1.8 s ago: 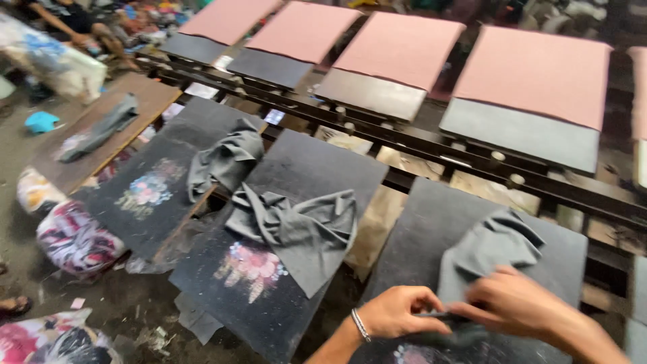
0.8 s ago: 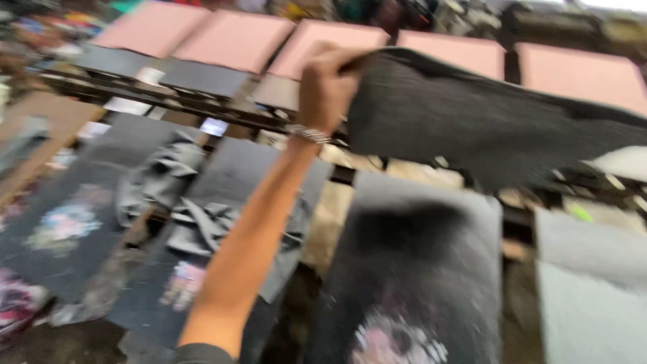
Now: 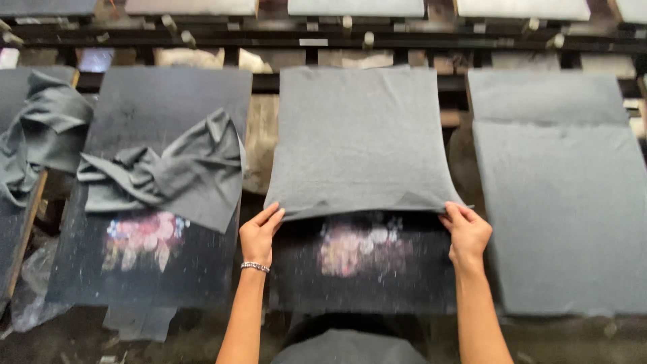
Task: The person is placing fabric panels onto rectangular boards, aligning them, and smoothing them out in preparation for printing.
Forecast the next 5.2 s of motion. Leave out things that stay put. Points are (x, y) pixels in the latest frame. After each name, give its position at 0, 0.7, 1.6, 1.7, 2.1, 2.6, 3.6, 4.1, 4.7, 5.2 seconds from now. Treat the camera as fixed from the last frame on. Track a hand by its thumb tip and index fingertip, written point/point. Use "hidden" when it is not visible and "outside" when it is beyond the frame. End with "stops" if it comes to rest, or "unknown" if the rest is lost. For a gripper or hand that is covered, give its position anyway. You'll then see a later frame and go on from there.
gray fabric panel: (361, 147) (365, 208) (362, 208) (362, 208) (367, 214) (364, 190) (363, 199) (362, 203) (366, 200) (369, 204)
left hand: (284, 212)/(275, 204) (276, 309)/(264, 291) (258, 294)/(257, 286) (266, 250)/(262, 243) (285, 127)/(279, 128) (262, 109)/(263, 109) (277, 117)/(275, 119) (268, 114)/(268, 115) (263, 156)/(267, 160) (269, 201)/(268, 213)
right hand: (449, 205)/(452, 203) (468, 314)/(472, 300) (477, 278)/(476, 272) (465, 235)/(466, 232) (444, 127)/(444, 128) (456, 111)/(463, 117) (451, 110)/(456, 114) (450, 114)/(452, 116) (452, 148)/(447, 155) (453, 179)/(452, 193)

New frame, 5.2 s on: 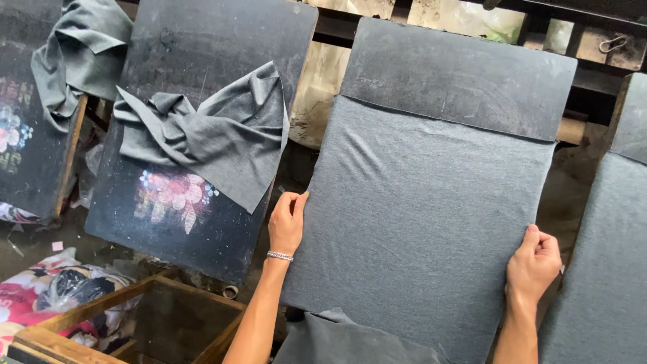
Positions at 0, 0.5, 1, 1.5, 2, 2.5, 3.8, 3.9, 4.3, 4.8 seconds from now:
gray fabric panel: (417, 227) (416, 225) (412, 222) (413, 227) (411, 230) (415, 229) (384, 280) (384, 270) (417, 228) (331, 230)
left hand: (304, 197)/(301, 207) (305, 197)/(298, 213) (416, 178)/(397, 147) (417, 166)/(397, 128) (413, 153)/(400, 120) (403, 145)/(389, 113) (282, 349)/(271, 319) (264, 344)/(258, 317) (225, 342)/(232, 312) (160, 143)/(154, 118)
right hand: (535, 227)/(526, 241) (531, 230)/(530, 237) (415, 199)/(441, 173) (436, 175)/(471, 150) (452, 177)/(481, 154) (470, 174)/(503, 148) (291, 301)/(306, 270) (348, 305)/(371, 285) (458, 343)/(501, 344) (214, 208)/(221, 192)

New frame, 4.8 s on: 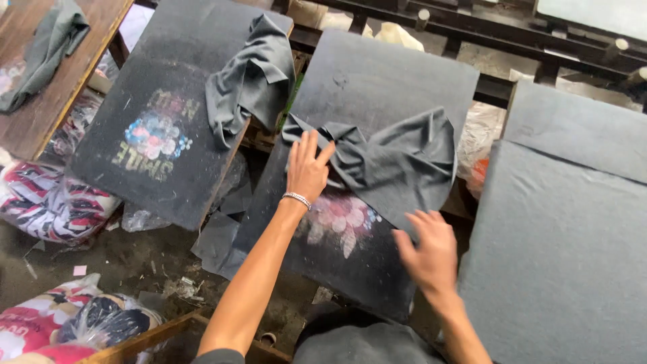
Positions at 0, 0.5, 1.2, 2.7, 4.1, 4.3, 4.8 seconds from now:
gray fabric panel: (379, 162) (339, 207) (342, 243) outside (353, 168) (348, 177) (347, 193)
left hand: (325, 166)/(333, 143) (278, 246)/(272, 224) (269, 157)/(276, 135) outside (238, 215)/(233, 196) (231, 228)/(227, 208) (224, 254)/(221, 234)
right hand: (395, 231)/(408, 215) (436, 252)/(427, 245) (481, 195)/(490, 186) outside (429, 280)/(428, 284) (428, 293)/(426, 298) (425, 326)/(422, 331)

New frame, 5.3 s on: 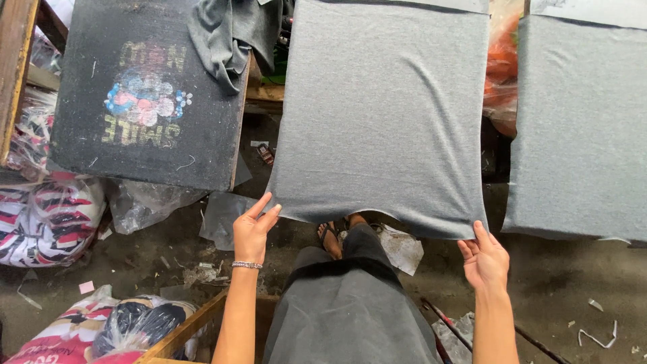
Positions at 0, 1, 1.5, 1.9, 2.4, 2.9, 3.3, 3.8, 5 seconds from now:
gray fabric panel: (382, 113) (377, 112) (378, 112) (380, 107) (381, 104) (381, 102) (385, 86) (387, 73) (392, 47)
left hand: (280, 209)/(268, 194) (259, 167)/(263, 174) (260, 171)/(261, 178) (269, 161)/(274, 171) (278, 141)/(278, 155) (295, 45)/(291, 55) outside/(296, 10) outside (382, 47)/(378, 20)
right hand: (479, 224)/(475, 228) (479, 193)/(475, 198) (484, 198)/(475, 207) (486, 187)/(472, 199) (478, 169)/(471, 177) (485, 90)/(478, 95) (489, 27)/(487, 30) (505, 8)/(502, 19) (384, 63)/(389, 33)

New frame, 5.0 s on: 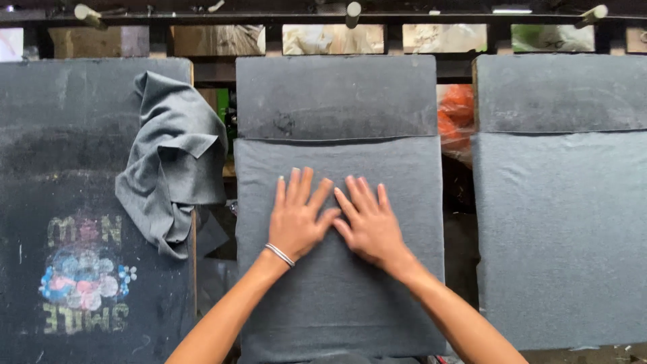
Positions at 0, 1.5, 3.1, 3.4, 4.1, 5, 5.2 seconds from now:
gray fabric panel: (341, 248) (327, 237) (321, 251) stops
gray fabric panel: (172, 160) (172, 160) (12, 355) outside outside (77, 226) (81, 241)
left hand: (335, 205)/(326, 176) outside outside outside outside outside outside
right hand: (339, 213)/(340, 184) (389, 323)/(429, 301) unknown

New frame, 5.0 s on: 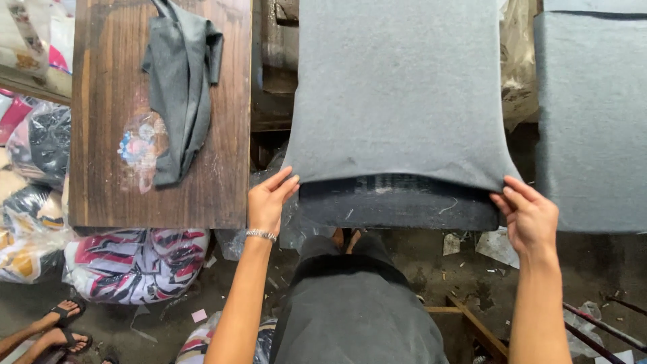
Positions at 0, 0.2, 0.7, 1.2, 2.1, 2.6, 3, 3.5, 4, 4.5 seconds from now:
gray fabric panel: (399, 86) (400, 103) (401, 128) (401, 134) (398, 128) (396, 140) (394, 123) stops
left hand: (298, 180)/(290, 168) (299, 210)/(291, 198) (300, 240)/(289, 225) (306, 246)/(295, 232) (297, 167)/(284, 160) (302, 48)/(297, 51) (297, 23)/(296, 25) (293, 25)/(294, 31) (294, 22)/(295, 30) (295, 18)/(294, 25)
right hand: (504, 191)/(504, 180) (505, 213)/(507, 203) (510, 241)/(514, 228) (512, 248)/(516, 236) (508, 157)/(519, 148) (499, 33)/(502, 33) (505, 21)/(504, 28) (504, 21)/(499, 29) (507, 20)/(502, 29) (501, 12)/(499, 18)

